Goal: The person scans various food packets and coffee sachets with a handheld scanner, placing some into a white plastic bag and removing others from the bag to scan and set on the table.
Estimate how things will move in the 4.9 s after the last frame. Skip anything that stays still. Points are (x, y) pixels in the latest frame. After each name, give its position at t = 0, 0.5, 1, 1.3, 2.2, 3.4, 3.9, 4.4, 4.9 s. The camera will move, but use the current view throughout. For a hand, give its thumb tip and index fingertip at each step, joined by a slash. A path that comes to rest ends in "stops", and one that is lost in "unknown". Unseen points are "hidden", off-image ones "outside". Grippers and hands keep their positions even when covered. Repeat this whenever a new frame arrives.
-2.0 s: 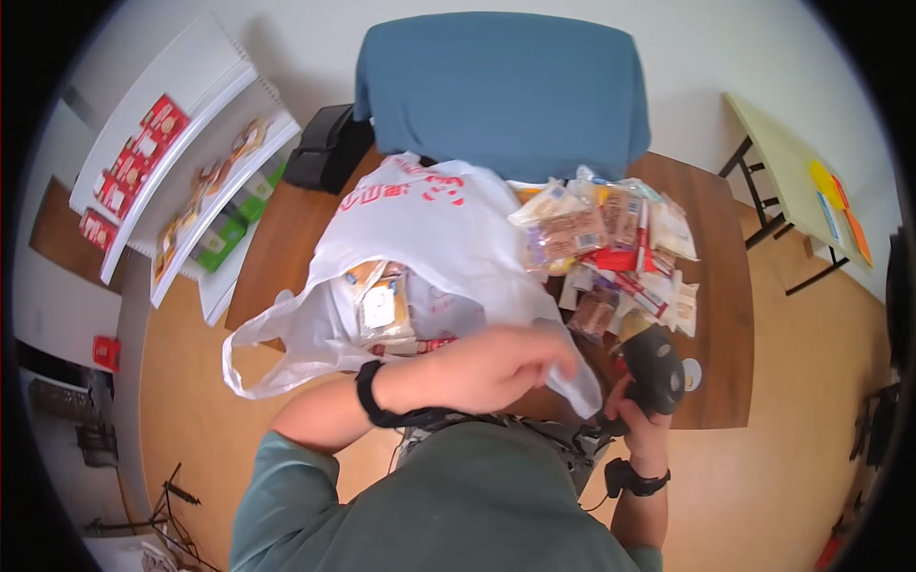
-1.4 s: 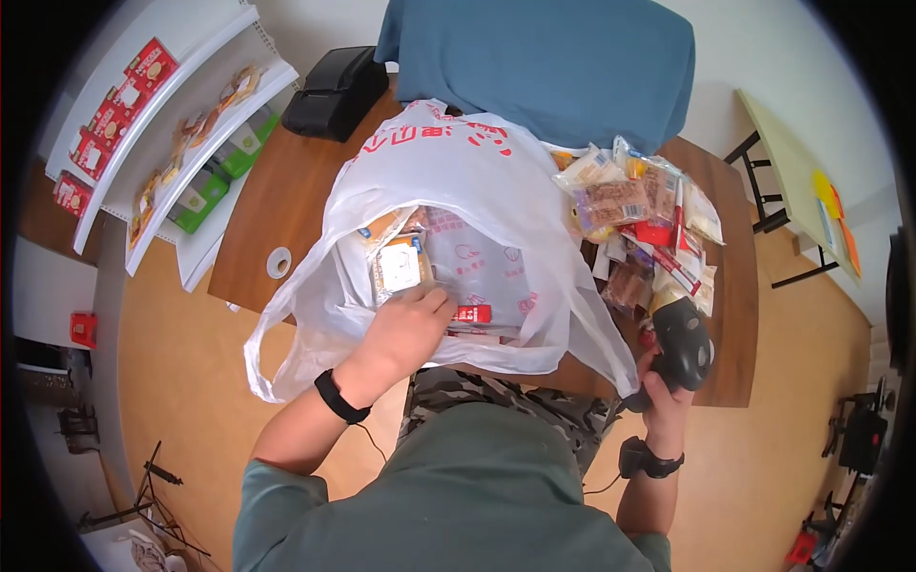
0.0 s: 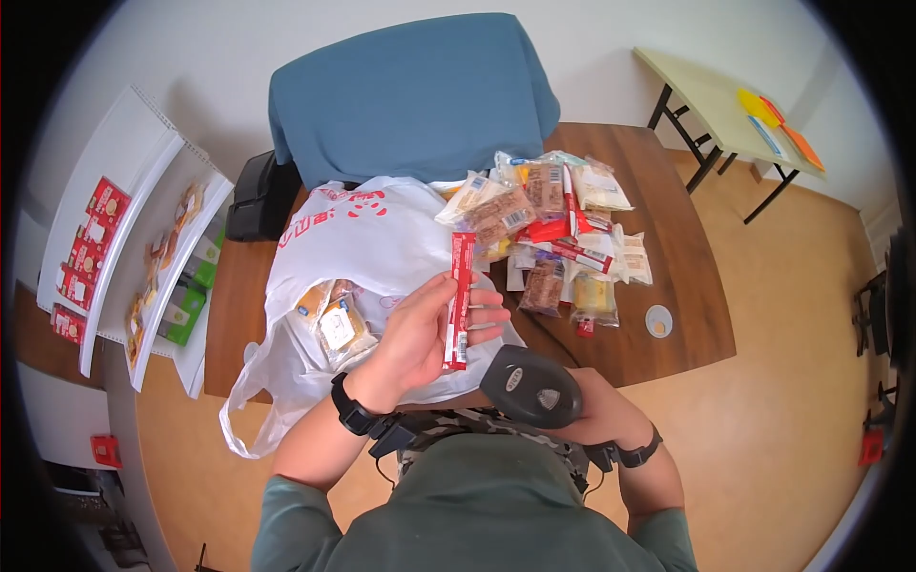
black handheld barcode scanner: (532, 388) (608, 348) (621, 343) (616, 352) (585, 357) (621, 328) (628, 316) (623, 318) (618, 314)
red coffee sachet: (459, 300) (497, 270) (525, 200) stops
white sachet with red band: hidden hidden hidden hidden (384, 313) (543, 217) (590, 220) stops
left hand: (451, 275)/(478, 275) (519, 285)/(520, 234) (509, 211)/(515, 194) (385, 351)/(392, 342) (353, 326)/(372, 316) (544, 240)/(547, 218) (489, 306)/(494, 275) (329, 354)/(333, 338) (377, 349)/(345, 320)
right hand: (538, 428)/(521, 381) (577, 390)/(579, 349) (587, 382)/(587, 348) (583, 389)/(576, 361) (553, 395)/(556, 359) (607, 366)/(595, 326) (619, 347)/(607, 321) (613, 343)/(606, 319) (607, 339)/(601, 316)

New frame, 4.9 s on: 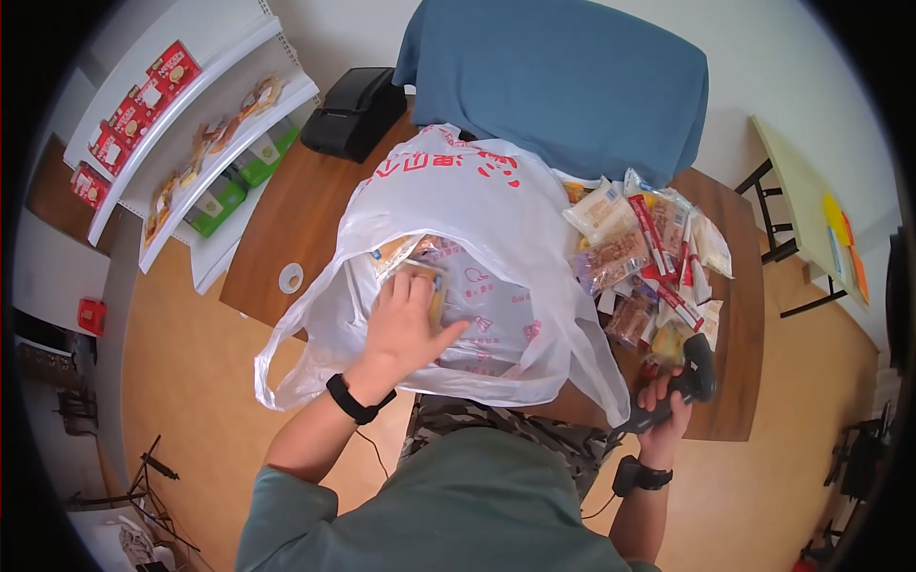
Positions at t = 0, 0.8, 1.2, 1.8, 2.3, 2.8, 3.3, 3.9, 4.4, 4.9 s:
black handheld barcode scanner: (694, 375) (631, 420) (624, 421) (704, 384) (705, 384) (697, 381) (701, 382) (692, 416) (704, 392) (703, 385)
yellow cake packet with white label: (419, 290) (484, 319) (532, 338) (669, 231) stops
white bread packet: (396, 250) (396, 250) (396, 250) (396, 250) (396, 250) (396, 250) (389, 245) (557, 328) (592, 327) (627, 181)
left hand: (454, 325)/(430, 282) (449, 283)/(517, 291) (516, 299)/(566, 315) (691, 202)/(702, 235) (662, 263)/(658, 221) (411, 314)/(422, 287) (375, 260)/(373, 241) (501, 327)/(526, 298) (553, 303)/(569, 281) (611, 184)/(615, 176)
right hand: (679, 395)/(677, 369) (601, 458)/(614, 408) (606, 463)/(609, 415) (693, 409)/(684, 381) (695, 409)/(688, 381) (688, 402)/(683, 378) (689, 400)/(685, 378) (668, 465)/(655, 413) (685, 437)/(670, 393) (693, 413)/(683, 383)

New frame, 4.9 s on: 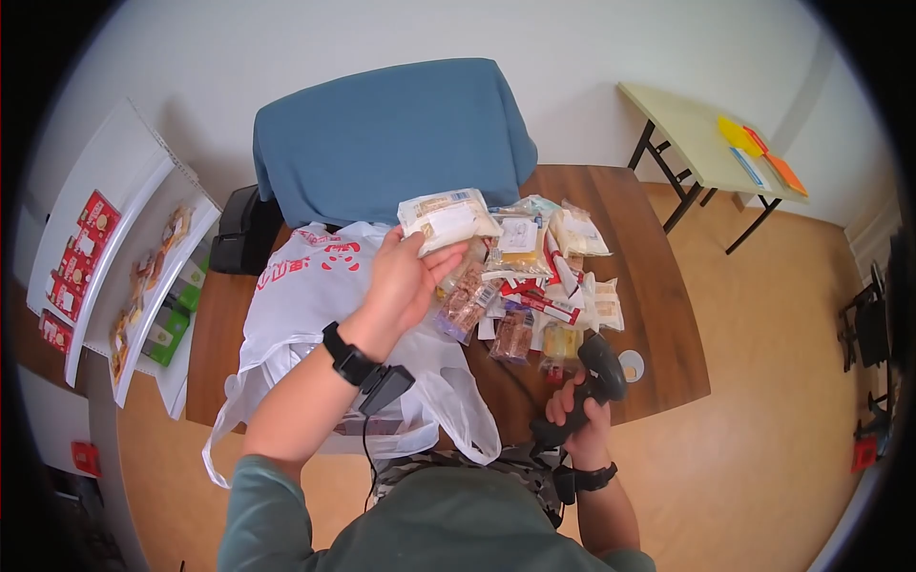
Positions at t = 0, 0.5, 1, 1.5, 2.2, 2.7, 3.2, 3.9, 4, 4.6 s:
black handheld barcode scanner: (598, 372) (595, 368) (593, 366) (597, 367) (539, 402) (519, 424) (557, 388) (535, 380) (536, 379) (539, 372)
white plastic bag with red print: (318, 307) (318, 307) (321, 329) (334, 327) stops
white bread packet: (448, 219) (447, 240) stops
brown snack in clear wrapper: hidden hidden hidden hidden (358, 409) (417, 396) (478, 381) (466, 383) stops
left hand: (422, 232)/(431, 221) (437, 312)/(437, 306) (308, 346)/(315, 351) (312, 337)/(310, 323) (344, 427)/(327, 411) (390, 422)/(401, 411) (455, 387)/(476, 367) (330, 302)/(334, 283) (324, 293)/(329, 274) (318, 307)/(322, 290)
right hand: (594, 403)/(579, 377) (594, 400)/(578, 375) (589, 392)/(574, 373) (590, 390)/(579, 372) (517, 445)/(512, 410) (498, 463)/(491, 426) (555, 422)/(531, 385) (532, 411)/(514, 385) (532, 411)/(516, 385) (533, 402)/(518, 380)

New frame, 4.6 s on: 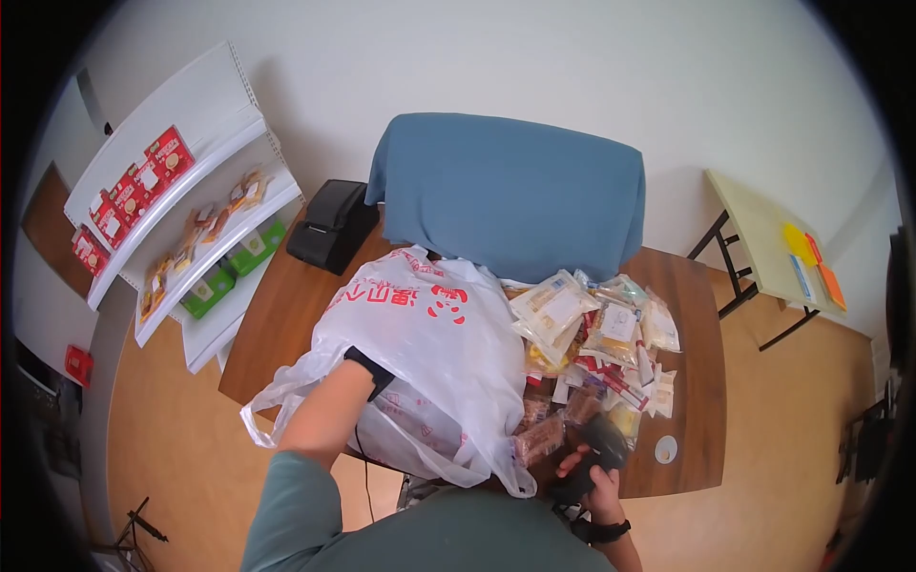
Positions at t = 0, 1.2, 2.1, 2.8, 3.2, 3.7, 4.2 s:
black handheld barcode scanner: (603, 445) (587, 455) (615, 445) (634, 437) stops
brown snack in clear wrapper: hidden (516, 388) (574, 401) (571, 409) stops
left hand: (420, 341)/(427, 325) (517, 377)/(527, 356) (550, 392)/(562, 361) (444, 358)/(456, 338) (477, 320)/(488, 301) (422, 326)/(432, 308) (405, 326)/(413, 308)
right hand: (593, 469)/(581, 446) (575, 494)/(571, 463) (606, 476)/(599, 455) (624, 466)/(616, 442) (627, 462)/(619, 439) stops

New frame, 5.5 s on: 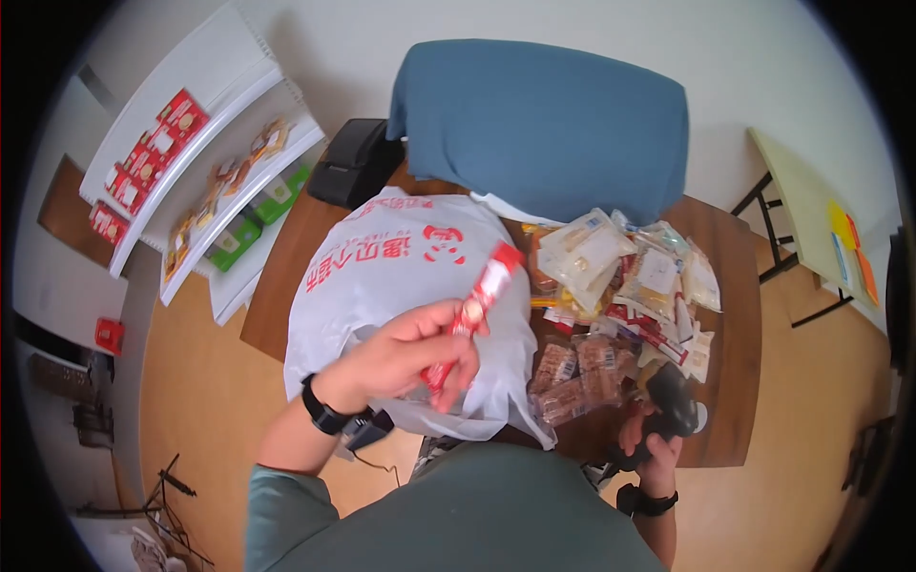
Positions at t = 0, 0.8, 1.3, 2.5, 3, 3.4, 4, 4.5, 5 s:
black handheld barcode scanner: (668, 403) (601, 421) (617, 413) (610, 395) (593, 365) (494, 413) (690, 333) (648, 295) (651, 294)
white plastic bag with red print: (401, 300) (401, 300) (401, 300) (401, 300) (407, 312) (389, 308) (366, 297) (393, 291) (407, 273)
red coffee sachet: (474, 313) (601, 310) (592, 326) (575, 394) (533, 389) stops
left hand: (472, 363)/(495, 361) (557, 329)/(574, 319) (561, 341)/(577, 326) (558, 396)/(578, 370) (394, 348)/(402, 345) (364, 290)/(375, 253) (307, 229)/(316, 197) (316, 234)/(325, 216) (416, 202)/(411, 168)
right hand: (654, 440)/(646, 409) (590, 464)/(588, 440) (599, 454)/(599, 421) (597, 429)/(592, 394) (582, 399)/(573, 381) (503, 446)/(488, 385) (693, 400)/(650, 333) (655, 337)/(625, 281) (650, 328)/(637, 275)

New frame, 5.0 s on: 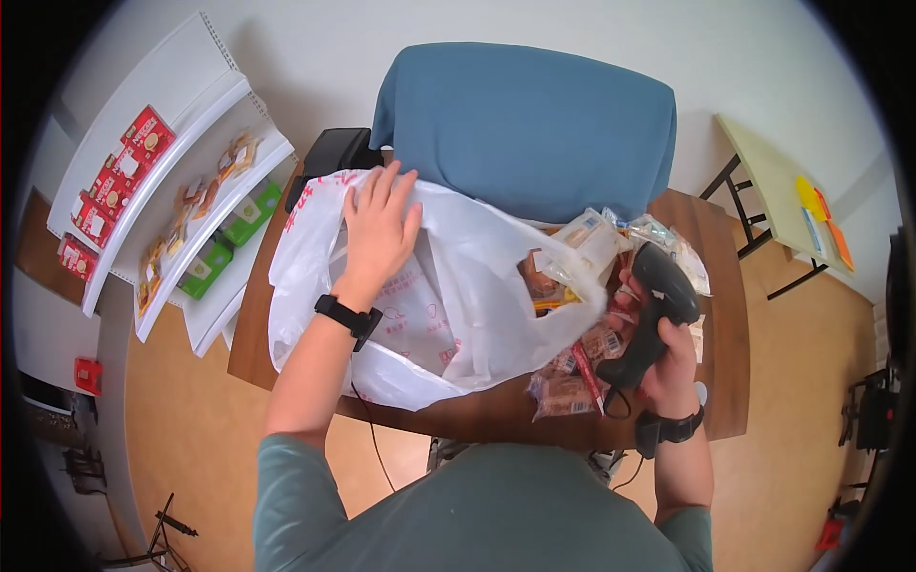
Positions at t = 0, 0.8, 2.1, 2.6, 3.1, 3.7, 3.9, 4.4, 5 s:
black handheld barcode scanner: (663, 289) (567, 419) (510, 381) (564, 362) (701, 398) (693, 446) (681, 448) (674, 439) (576, 472)
white plastic bag with red print: (415, 289) (400, 299) (395, 297) (408, 310) (405, 322) stops
brown snack in clear wrapper: (605, 343) (605, 343) (605, 343) (605, 343) (605, 343) (620, 361) (618, 363) (604, 376) (529, 406)
left hand: (415, 213)/(409, 178) (379, 305)/(388, 299) (454, 230)/(457, 221) (488, 255)/(489, 223) (554, 453)/(576, 444) (608, 370)/(637, 354) (599, 370)/(629, 354) (609, 391)/(607, 368) (519, 373)/(551, 382)
right hand: (668, 320)/(644, 271) (587, 444)/(558, 396) (521, 414)/(500, 388) (572, 391)/(544, 369) (703, 434)/(674, 396) (680, 474)/(667, 441) (655, 470)/(659, 445) (654, 465)/(650, 434) (580, 500)/(574, 463)

